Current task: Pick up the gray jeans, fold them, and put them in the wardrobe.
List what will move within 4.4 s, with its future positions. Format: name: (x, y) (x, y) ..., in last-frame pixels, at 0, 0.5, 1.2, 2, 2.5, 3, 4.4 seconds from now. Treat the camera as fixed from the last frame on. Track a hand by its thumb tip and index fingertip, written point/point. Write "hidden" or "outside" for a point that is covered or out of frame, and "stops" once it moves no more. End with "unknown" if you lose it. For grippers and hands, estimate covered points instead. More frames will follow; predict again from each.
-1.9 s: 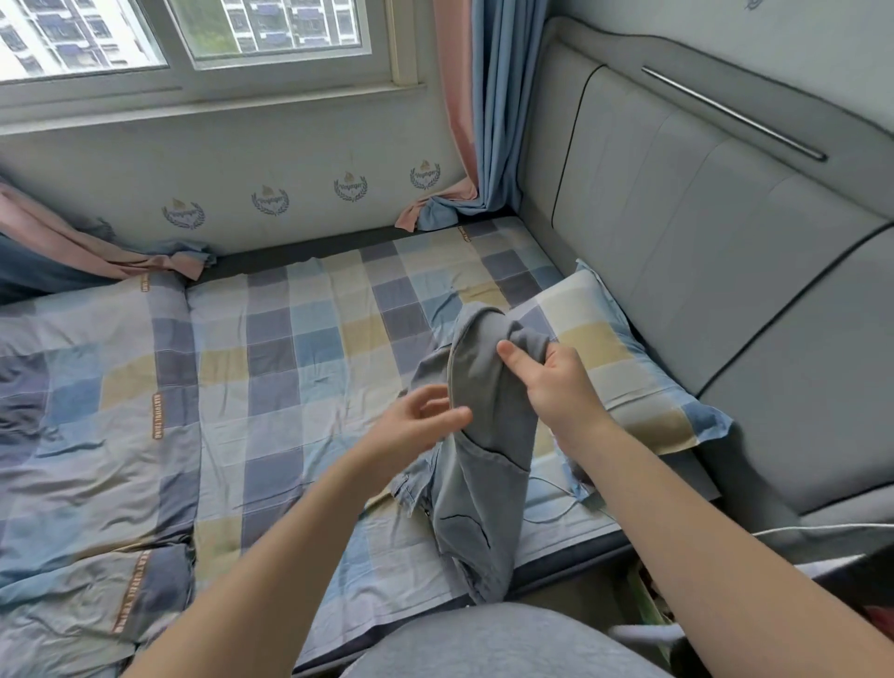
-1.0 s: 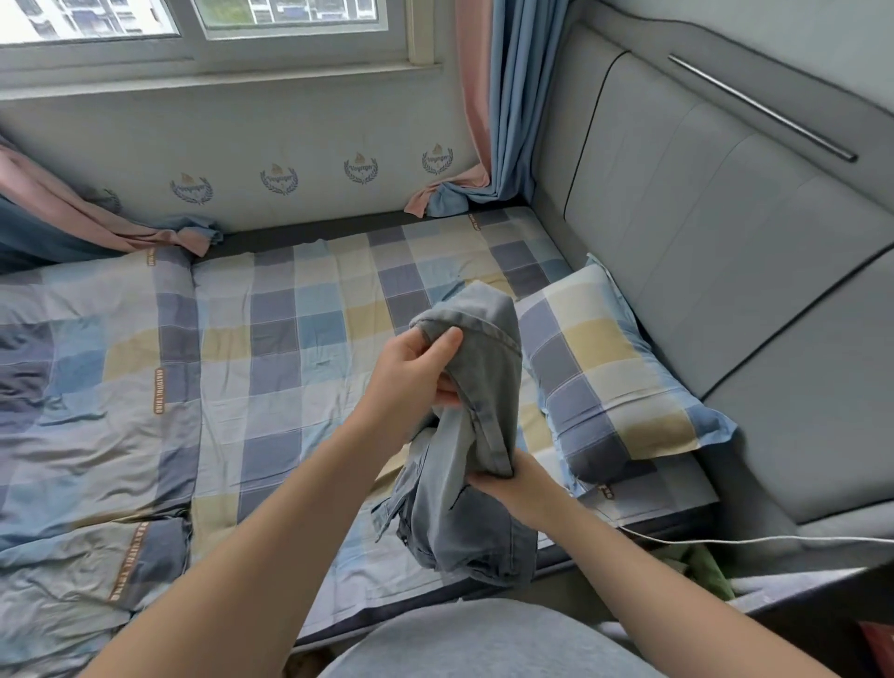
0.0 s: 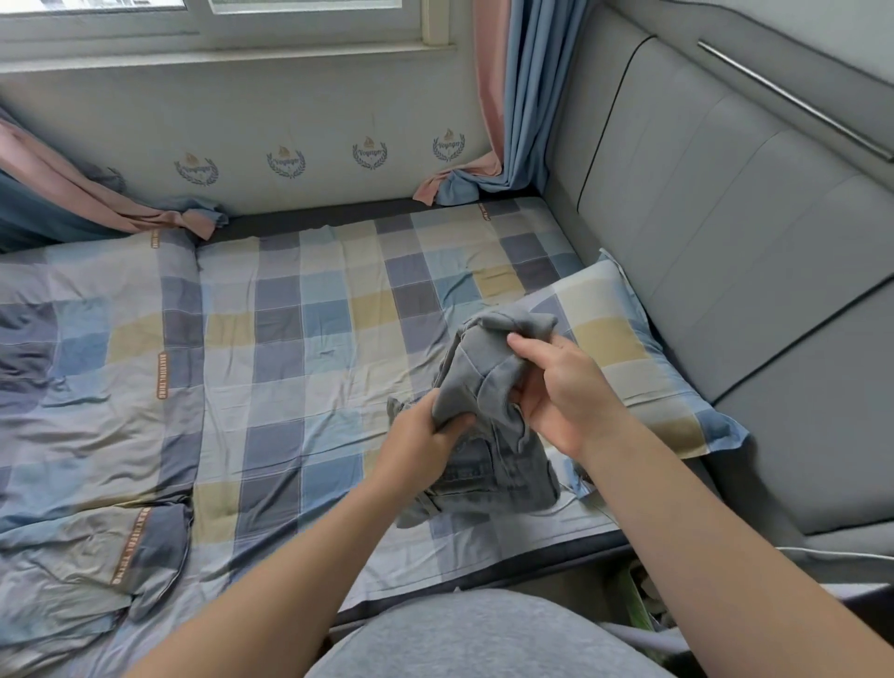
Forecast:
gray jeans: (482, 419) (436, 413) (476, 447) (465, 497) (459, 482) (431, 457) (389, 492)
left hand: (472, 414)/(468, 405) (417, 350)/(424, 351) (396, 427)/(394, 448) (420, 417)/(435, 409) (402, 386)/(427, 363) (306, 387)/(332, 357) (204, 503)/(214, 477)
right hand: (508, 337)/(487, 321) (472, 404)/(486, 371) (493, 404)/(479, 401) (476, 430)/(492, 425) (500, 417)/(505, 410) (596, 451)/(583, 445) (544, 473)/(544, 456)

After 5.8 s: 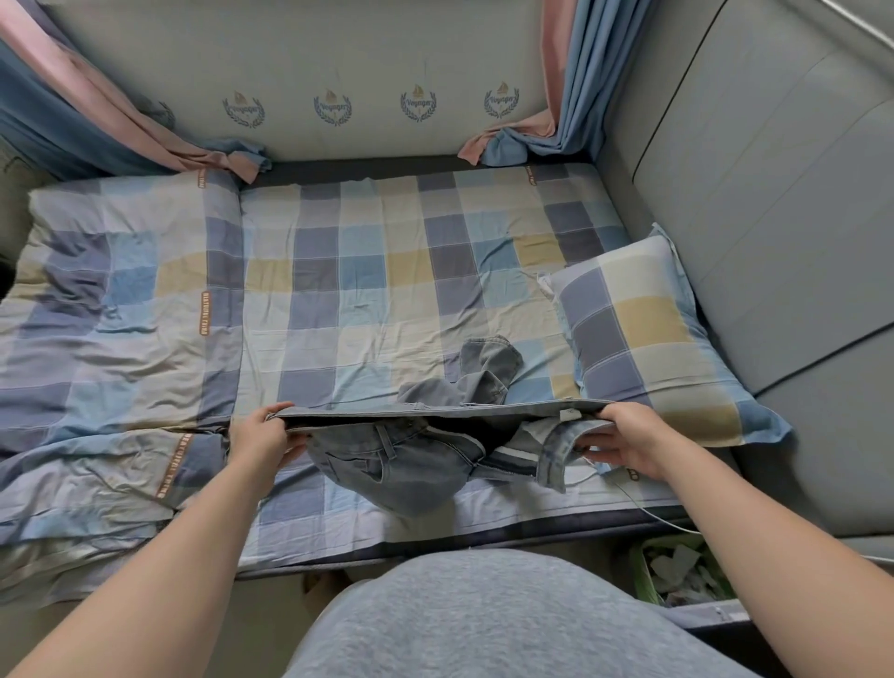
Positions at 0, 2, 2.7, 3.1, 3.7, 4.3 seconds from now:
gray jeans: (433, 445) outside outside outside outside outside

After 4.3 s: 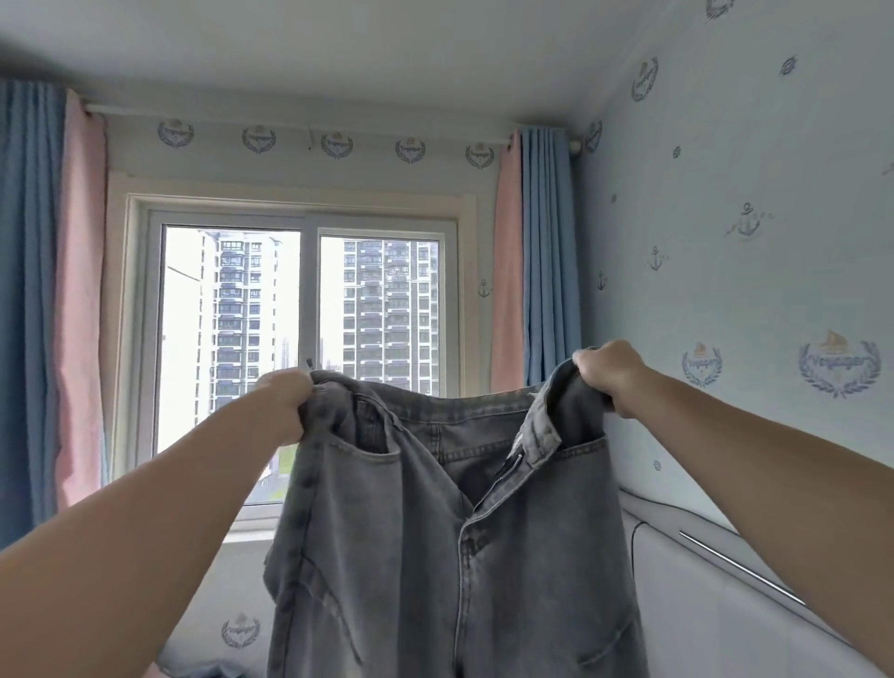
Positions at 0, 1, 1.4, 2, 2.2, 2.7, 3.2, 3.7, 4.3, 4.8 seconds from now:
gray jeans: (454, 538) (445, 519) (353, 494) (185, 464) (107, 467) outside outside outside outside outside
left hand: (308, 392)/(327, 388) (403, 388)/(406, 373) (264, 349)/(273, 327) (20, 285)/(38, 295) outside outside outside outside outside outside
right hand: (578, 360)/(579, 372) (431, 335)/(435, 340) (344, 402)/(352, 411) (134, 286)/(180, 318) (51, 239)/(119, 287) outside outside outside outside outside

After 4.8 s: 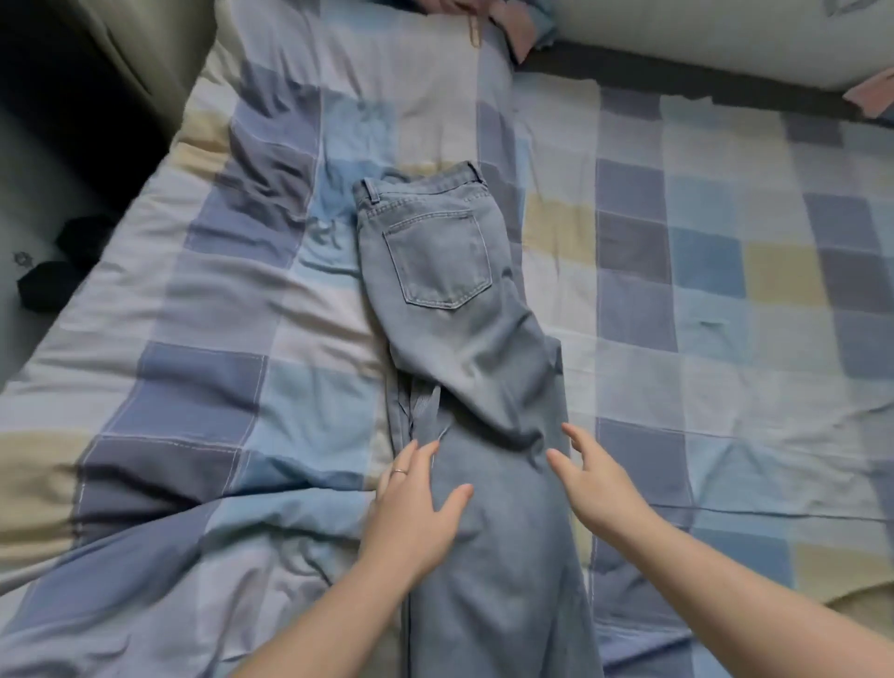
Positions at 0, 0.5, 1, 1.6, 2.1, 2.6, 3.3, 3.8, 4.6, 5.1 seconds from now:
gray jeans: (482, 433) (482, 433) (472, 523) (495, 562) outside outside hidden hidden outside (466, 582)
left hand: (465, 481)/(432, 437) outside outside outside outside unknown
right hand: (546, 450)/(560, 423) (616, 653)/(613, 613) outside outside outside unknown

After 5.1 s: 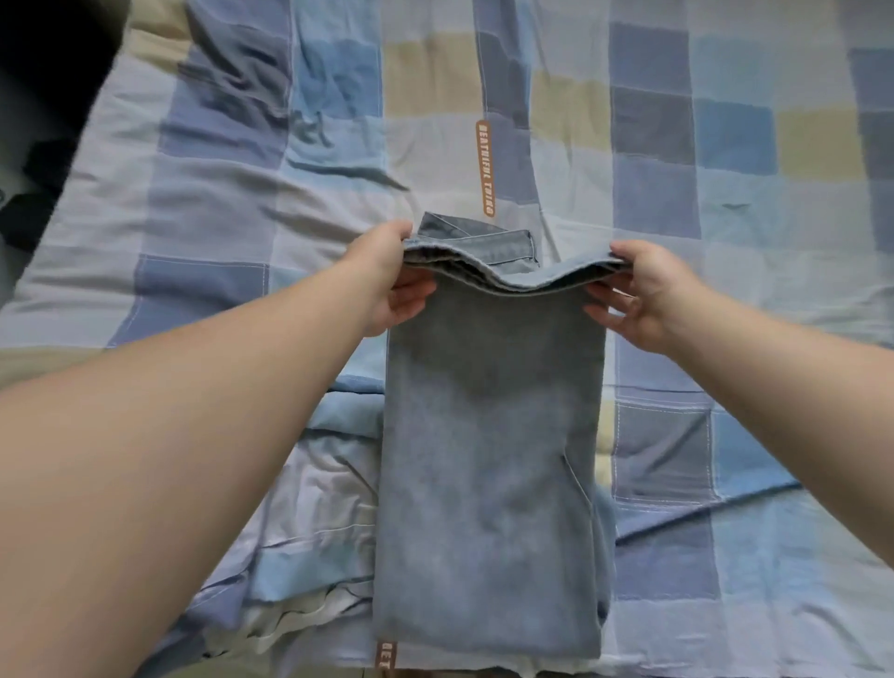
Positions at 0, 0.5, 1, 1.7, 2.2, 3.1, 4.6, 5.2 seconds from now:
gray jeans: (496, 447) (488, 419) (488, 419) (490, 458) (505, 591) (531, 436) (520, 465) outside
left hand: (411, 230)/(429, 253) (401, 354)/(425, 365) (393, 600)/(400, 639) (409, 628)/(404, 654) outside (454, 328)/(456, 338) (457, 419)/(418, 406) outside
right hand: (602, 248)/(595, 257) (557, 358)/(540, 364) (572, 600)/(564, 595) (575, 627)/(576, 642) outside (639, 368)/(628, 384) (570, 446)/(559, 459) outside

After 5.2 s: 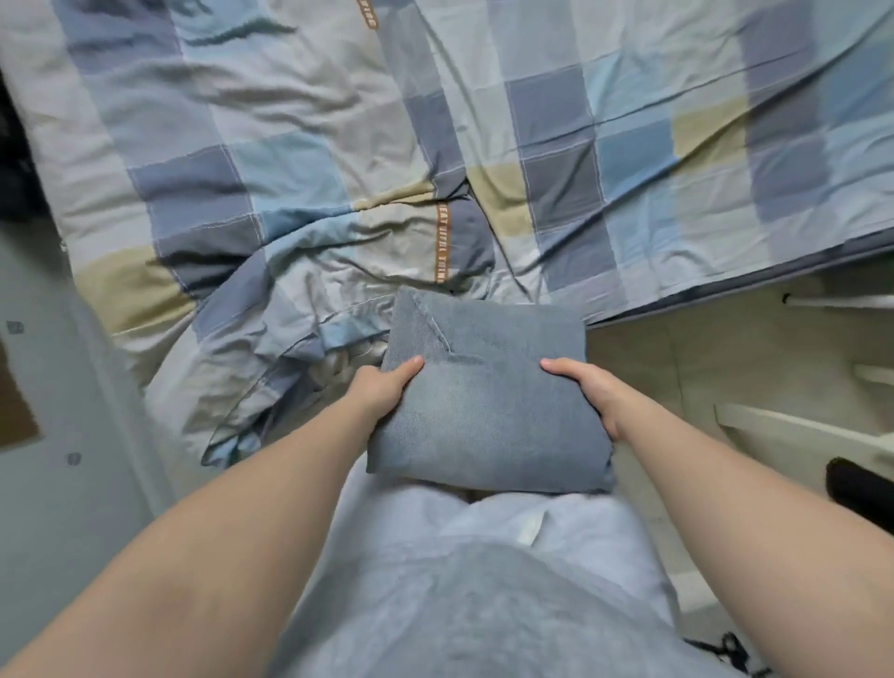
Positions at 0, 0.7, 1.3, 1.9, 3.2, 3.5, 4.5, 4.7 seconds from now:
gray jeans: (489, 396) outside outside outside outside outside outside outside
left hand: (422, 357)/(408, 380) outside outside outside outside outside outside outside
right hand: (540, 364)/(531, 379) outside outside outside outside outside outside outside

